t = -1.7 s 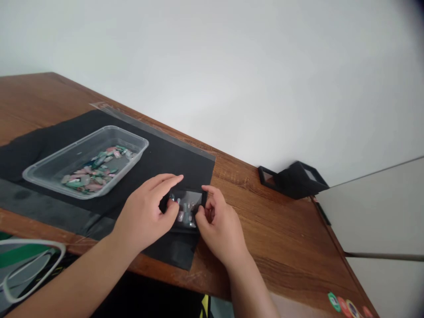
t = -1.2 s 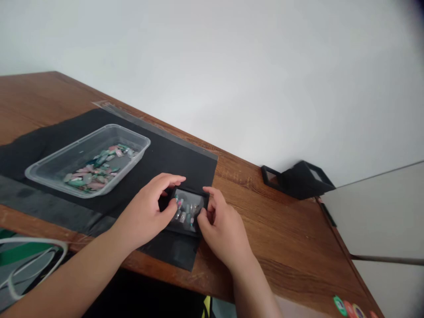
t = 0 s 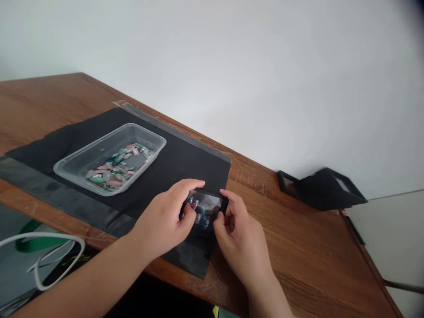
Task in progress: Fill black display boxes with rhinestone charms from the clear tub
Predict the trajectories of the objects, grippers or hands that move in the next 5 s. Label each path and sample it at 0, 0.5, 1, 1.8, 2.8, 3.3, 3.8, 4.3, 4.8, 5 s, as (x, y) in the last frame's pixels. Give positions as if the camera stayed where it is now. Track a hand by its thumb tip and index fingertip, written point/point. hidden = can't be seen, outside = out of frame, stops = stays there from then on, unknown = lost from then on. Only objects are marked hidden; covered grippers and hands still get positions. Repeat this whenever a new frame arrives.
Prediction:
black display box filled with charms: (205, 210) (206, 211) (205, 210) (196, 222) (199, 218) (201, 219) (201, 221) (209, 219) (206, 220) (209, 216)
left hand: (187, 204)/(204, 183) (188, 202)/(204, 179) (190, 200)/(195, 172) (185, 214)/(198, 188) (184, 211)/(197, 189) (186, 211)/(195, 187) (190, 214)/(198, 190) (199, 213)/(198, 190) (196, 213)/(199, 188) (197, 212)/(198, 185)
right hand: (221, 214)/(219, 194) (221, 215)/(219, 193) (223, 215)/(220, 193) (220, 219)/(217, 193) (219, 221)/(217, 193) (220, 222)/(218, 194) (222, 222)/(220, 194) (229, 217)/(227, 193) (227, 219)/(224, 196) (230, 216)/(228, 195)

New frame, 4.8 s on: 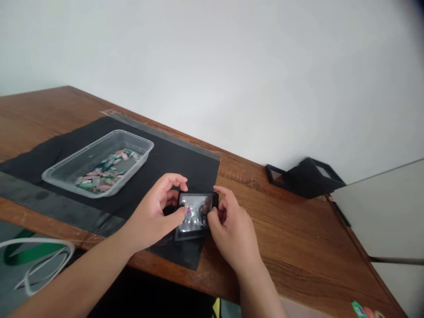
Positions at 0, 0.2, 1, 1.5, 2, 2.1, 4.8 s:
black display box filled with charms: (195, 214) (197, 210) (201, 198) (198, 197) (195, 198) (196, 199) (191, 189)
left hand: (185, 208)/(186, 184) (185, 206)/(185, 181) (196, 206)/(195, 193) (195, 202)/(194, 193) (193, 194)/(191, 198) (193, 194)/(191, 199) (191, 187)/(189, 188)
right hand: (216, 211)/(212, 190) (218, 208)/(216, 189) (218, 199)/(222, 182) (198, 222)/(221, 176) stops

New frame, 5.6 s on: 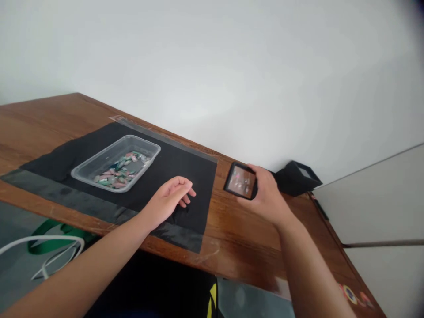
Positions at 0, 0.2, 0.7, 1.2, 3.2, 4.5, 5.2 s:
black display box filled with charms: (240, 181) (289, 175) (279, 176) (265, 172) (269, 171) (268, 166) (260, 164)
left hand: (194, 183)/(192, 188) (198, 193)/(195, 195) (197, 197)/(195, 200) (199, 196)/(196, 205) unknown
right hand: (238, 195)/(246, 165) (283, 184)/(296, 161) (282, 187)/(279, 165) (267, 183)/(267, 158) (267, 187)/(273, 152) (265, 179)/(269, 151) (263, 179)/(263, 145)

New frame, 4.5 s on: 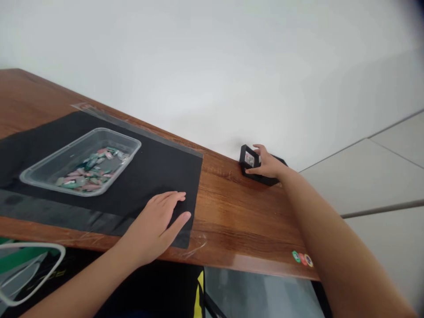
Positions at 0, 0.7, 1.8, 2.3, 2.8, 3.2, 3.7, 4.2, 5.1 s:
black display box filled with charms: (250, 159) (245, 158) (265, 173) (265, 173) (262, 173) (260, 172) (249, 166) stops
left hand: (186, 215)/(186, 198) (187, 218)/(189, 207) (186, 221)/(188, 209) (186, 222)/(188, 210) (186, 221)/(187, 216) (184, 217)/(188, 206) (185, 218)/(189, 211) stops
right hand: (248, 171)/(252, 145) (247, 172)/(247, 141) (262, 190)/(277, 135) (259, 189)/(276, 136) (257, 189)/(275, 136) (255, 189)/(273, 136) (244, 178)/(257, 143) (255, 175)/(250, 155) (253, 179)/(254, 164)

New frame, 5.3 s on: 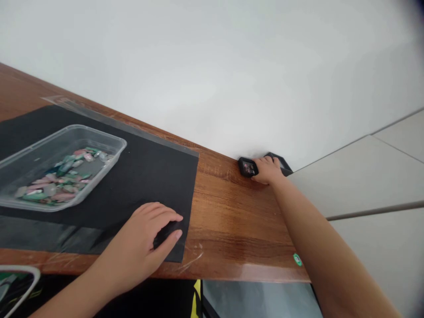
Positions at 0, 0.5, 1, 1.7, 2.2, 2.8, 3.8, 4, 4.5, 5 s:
black display box filled with charms: (248, 167) (247, 166) (247, 167) (257, 204) stops
empty black display box: (280, 163) (280, 163) (280, 163) (280, 163) (280, 163) (280, 163) (280, 163) (285, 159) (186, 169) (185, 188)
left hand: (178, 231)/(183, 222) (178, 231)/(183, 222) (178, 231)/(183, 222) (174, 230)/(184, 221) (107, 156)/(106, 149) (97, 167)/(98, 158) (132, 183)/(129, 167) unknown
right hand: (253, 177)/(252, 162) (244, 174)/(246, 165) (244, 174)/(246, 167) (256, 218)/(256, 207) (163, 213)/(156, 197) (173, 215)/(165, 209) (271, 158)/(294, 150) (277, 154)/(305, 150) (194, 178)/(203, 155) (187, 198)/(184, 165)

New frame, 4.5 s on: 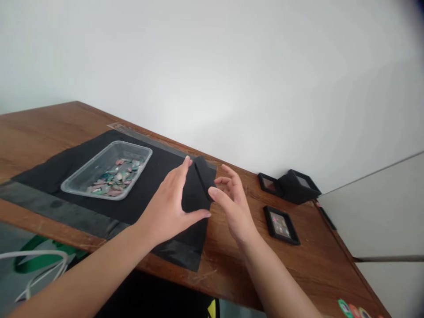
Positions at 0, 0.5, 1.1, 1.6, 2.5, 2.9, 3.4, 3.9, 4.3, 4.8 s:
empty black display box: (203, 179) (202, 197) (197, 203) (197, 205) (186, 212) (183, 215) (184, 210) (185, 214) (185, 218) (185, 219)
left hand: (205, 208)/(188, 157) (206, 203)/(201, 174) (197, 232)/(206, 186) (199, 217)/(204, 188) (188, 188)/(196, 198) (189, 195)/(199, 193) (189, 187)/(201, 197) (190, 192)/(198, 201) (191, 194)/(199, 202) (192, 196)/(201, 199)
right hand: (210, 187)/(219, 167) (203, 205)/(201, 176) (193, 236)/(197, 181) (187, 245)/(202, 180) (188, 217)/(185, 196) (190, 219)/(183, 202) (194, 216)/(182, 198) (190, 224)/(182, 198) stops

